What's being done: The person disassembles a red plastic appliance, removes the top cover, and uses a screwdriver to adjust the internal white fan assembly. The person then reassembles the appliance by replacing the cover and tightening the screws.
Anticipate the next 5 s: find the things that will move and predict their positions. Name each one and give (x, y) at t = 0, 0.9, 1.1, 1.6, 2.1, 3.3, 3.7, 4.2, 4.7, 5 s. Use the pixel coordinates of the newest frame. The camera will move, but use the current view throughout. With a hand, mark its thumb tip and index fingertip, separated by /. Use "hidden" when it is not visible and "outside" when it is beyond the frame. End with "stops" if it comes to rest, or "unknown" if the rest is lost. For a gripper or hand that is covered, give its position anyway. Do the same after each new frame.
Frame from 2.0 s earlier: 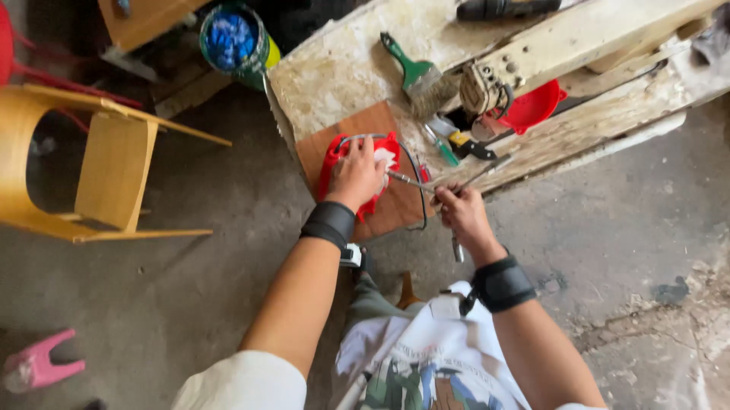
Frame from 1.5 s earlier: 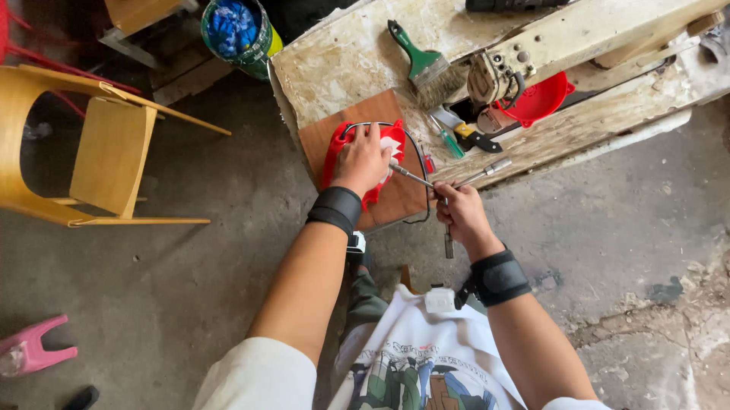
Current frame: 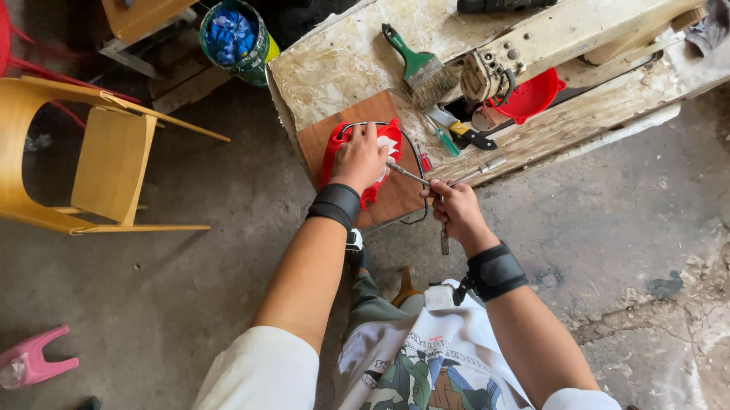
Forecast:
Y-shaped metal socket wrench: (440, 190) (460, 187) (446, 188) (445, 185) (443, 184) (443, 187) (443, 186) (457, 187) (443, 184) (442, 188)
right hand: (436, 179)/(432, 184) (449, 185)/(451, 177) (439, 180)/(431, 190) (437, 180)/(436, 193) (438, 176)/(432, 184) (438, 178)/(438, 187) (438, 178)/(434, 184) (447, 183)/(446, 181) (436, 176)/(434, 181) (436, 178)/(435, 187)

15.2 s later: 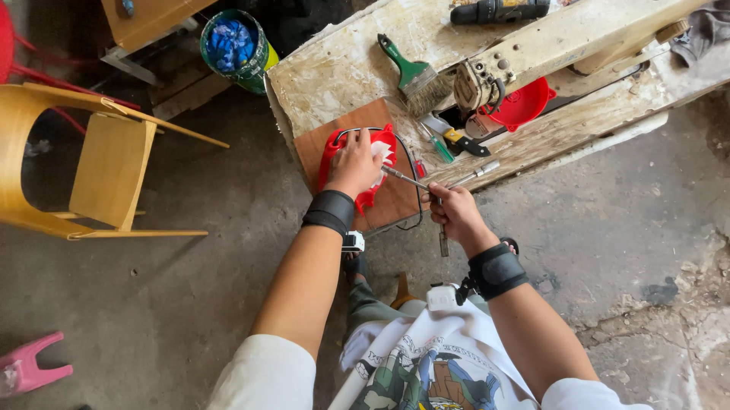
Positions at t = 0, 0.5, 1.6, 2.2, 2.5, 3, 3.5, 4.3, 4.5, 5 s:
right hand: (433, 182)/(432, 192) (429, 182)/(429, 184) (429, 183)/(428, 189) (433, 184)/(432, 189) (430, 184)/(430, 190) (423, 191)/(417, 180) (435, 189)/(431, 188) (431, 185)/(427, 181) (435, 189)/(432, 184) (432, 181)/(431, 185)

